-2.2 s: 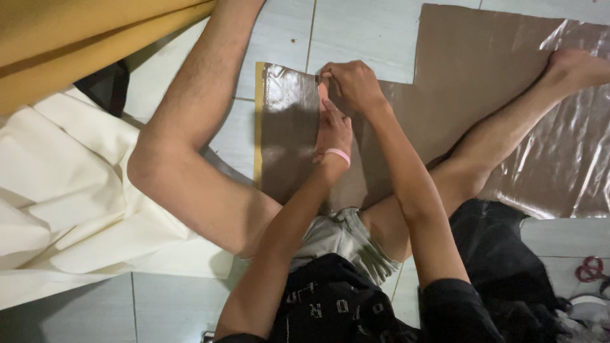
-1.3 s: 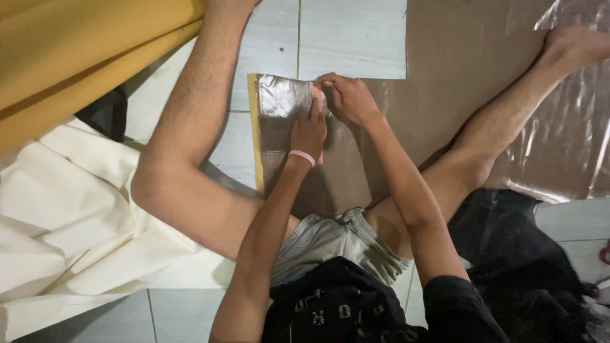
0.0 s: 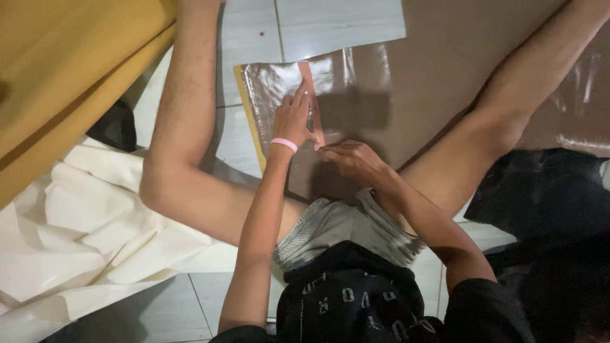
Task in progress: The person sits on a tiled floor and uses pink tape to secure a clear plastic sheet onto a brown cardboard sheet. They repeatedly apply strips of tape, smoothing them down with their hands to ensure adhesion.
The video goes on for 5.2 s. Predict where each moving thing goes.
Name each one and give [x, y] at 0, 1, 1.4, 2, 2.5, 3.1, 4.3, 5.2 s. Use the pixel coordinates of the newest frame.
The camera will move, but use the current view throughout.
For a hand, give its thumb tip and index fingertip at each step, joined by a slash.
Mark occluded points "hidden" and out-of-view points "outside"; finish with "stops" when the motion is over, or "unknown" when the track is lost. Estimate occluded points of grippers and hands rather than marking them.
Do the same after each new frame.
pink paper template strip: [314, 105] [282, 101] [319, 99] [342, 102] [336, 100] [335, 101] [333, 103] [329, 103]
thin pen refill: [326, 149] [396, 99] [393, 90] hidden hidden hidden hidden [332, 68]
left hand: [314, 143]/[306, 100] [296, 120]/[285, 110] [308, 109]/[311, 101] [328, 118]/[321, 95] [335, 133]/[329, 89] [336, 134]/[329, 88] [332, 141]/[339, 109] [334, 111]/[327, 92]
right hand: [337, 160]/[325, 155] [400, 106]/[391, 96] [406, 92]/[400, 94] [350, 141]/[354, 106] [344, 142]/[345, 108] [342, 141]/[345, 108] [343, 97]/[329, 93] [346, 77]/[335, 67]

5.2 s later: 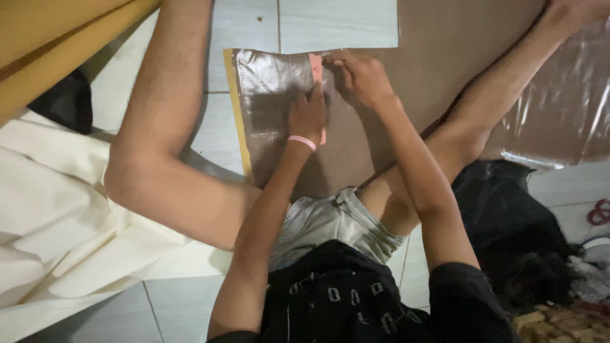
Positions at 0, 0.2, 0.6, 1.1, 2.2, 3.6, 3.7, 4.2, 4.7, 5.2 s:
pink paper template strip: [319, 95] [320, 97] [330, 105] [342, 105] [342, 102] [332, 98] [332, 90] [372, 174] stops
thin pen refill: [330, 60] hidden hidden hidden [410, 128] hidden hidden outside outside hidden
left hand: [324, 105]/[318, 84] [313, 116]/[317, 91] [325, 132]/[328, 92] [323, 138]/[323, 106] [320, 136]/[317, 107] [310, 131]/[311, 88] [309, 126]/[310, 82] [413, 72]/[412, 34] [565, 181]/[570, 172] [571, 176]/[579, 162]
right hand: [343, 72]/[333, 59] [338, 128]/[327, 110] [334, 163]/[326, 154] [336, 164]/[328, 147] [367, 114]/[355, 109] [475, 105]/[473, 98] [495, 150]/[495, 144] [410, 248]/[420, 244] [424, 258]/[429, 249] outside/[594, 240]

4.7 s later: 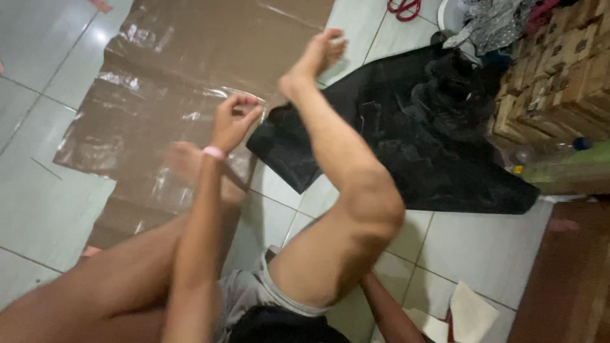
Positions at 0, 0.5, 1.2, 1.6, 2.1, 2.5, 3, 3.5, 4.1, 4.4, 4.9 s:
thin pen refill: hidden hidden hidden hidden outside outside outside outside outside [320, 5] [279, 83]
left hand: [260, 107]/[254, 100] [315, 53]/[305, 43] [297, 24]/[293, 27] outside outside outside outside [168, 201]/[156, 216] [296, 322]/outside [281, 320]/[262, 341] [290, 315]/[275, 329]
right hand: [339, 222]/[346, 202] [373, 58]/[360, 64] [366, 49]/[368, 44] outside outside outside outside outside [297, 91]/[295, 89] [324, 92]/[319, 91] [293, 70]/[282, 79]

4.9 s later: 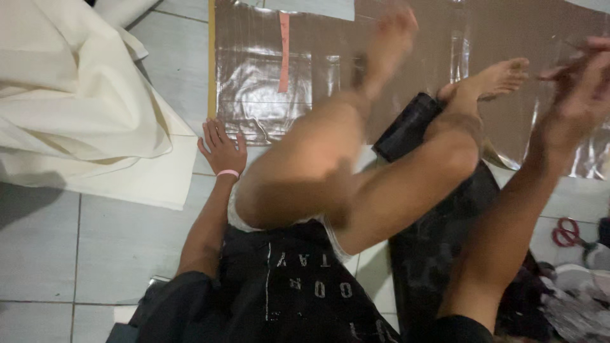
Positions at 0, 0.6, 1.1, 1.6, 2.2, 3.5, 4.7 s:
pink paper template strip: [285, 52] [285, 52] [291, 38] [295, 41] [297, 45] [300, 53] [306, 47]
thin pen refill: [567, 65] [510, 98] [317, 9] [294, 30] outside outside [334, 7]
left hand: [237, 137]/[218, 124] [252, 76]/[249, 55] [301, 69]/[299, 63] [311, 71]/[310, 58] [311, 63]/[309, 46] [321, 80]/[317, 78] [319, 63]/[313, 62]
right hand: [593, 77]/[570, 68] [512, 100]/[491, 95] [330, 10]/[321, 8] [292, 52]/[286, 53] outside [298, 15]/[297, 3] [349, 4]/[342, 3]

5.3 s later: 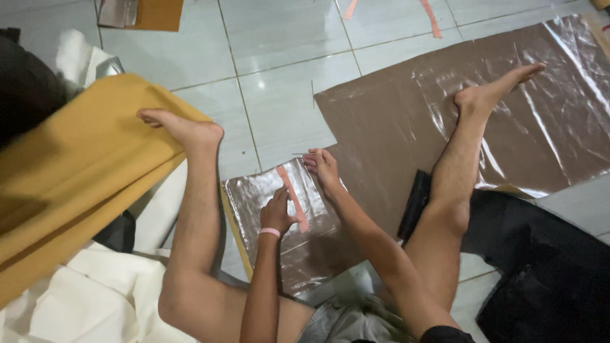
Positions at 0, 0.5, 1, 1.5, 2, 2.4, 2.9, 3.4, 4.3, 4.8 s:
pink paper template strip: [294, 198] [291, 200] [290, 196] [289, 197] [290, 183] [290, 188] [298, 193] [298, 192] [310, 196] [308, 197]
thin pen refill: [305, 155] [291, 172] [313, 230] [287, 183] [285, 166] [290, 170] [285, 182] [294, 166] [330, 232] [331, 224]
left hand: [299, 219]/[289, 197] [295, 221]/[286, 189] [297, 221]/[284, 187] [296, 222]/[283, 191] [306, 196]/[299, 191] [303, 196]/[299, 193] [306, 208]/[305, 192] [316, 200]/[301, 186] [316, 218]/[306, 187] [312, 218]/[303, 192]
right hand: [315, 150]/[308, 150] [292, 170]/[289, 168] [315, 233]/[305, 227] [290, 182]/[286, 179] [287, 171]/[284, 169] [290, 169]/[289, 170] [284, 180]/[287, 186] [299, 175]/[293, 169] [332, 238]/[328, 235] [332, 227]/[328, 224]

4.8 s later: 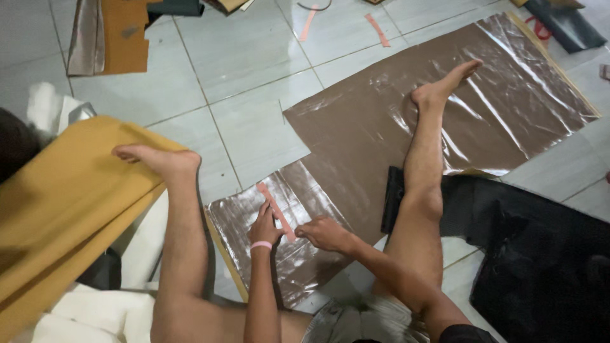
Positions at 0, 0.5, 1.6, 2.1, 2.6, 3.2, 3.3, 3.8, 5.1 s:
pink paper template strip: [278, 212] [274, 213] [276, 213] [274, 212] [274, 212] [271, 212] [272, 213] [268, 211] [261, 210]
thin pen refill: [300, 232] [266, 192] [254, 185] [260, 181] [266, 200] [268, 204] [267, 207] [274, 211] [292, 171]
left hand: [286, 231]/[273, 208] [282, 233]/[270, 213] [279, 231]/[270, 213] [274, 229]/[268, 212] [273, 226]/[266, 206] [274, 228]/[264, 202] [274, 227]/[264, 202] [277, 229]/[264, 201] [267, 230]/[264, 210]
right hand: [302, 235]/[298, 233] [268, 190]/[265, 192] [259, 183]/[255, 183] [261, 179]/[259, 180] [267, 198]/[265, 197] [270, 208]/[269, 207] [272, 210]/[270, 210] [278, 214]/[273, 212] [297, 170]/[291, 168]

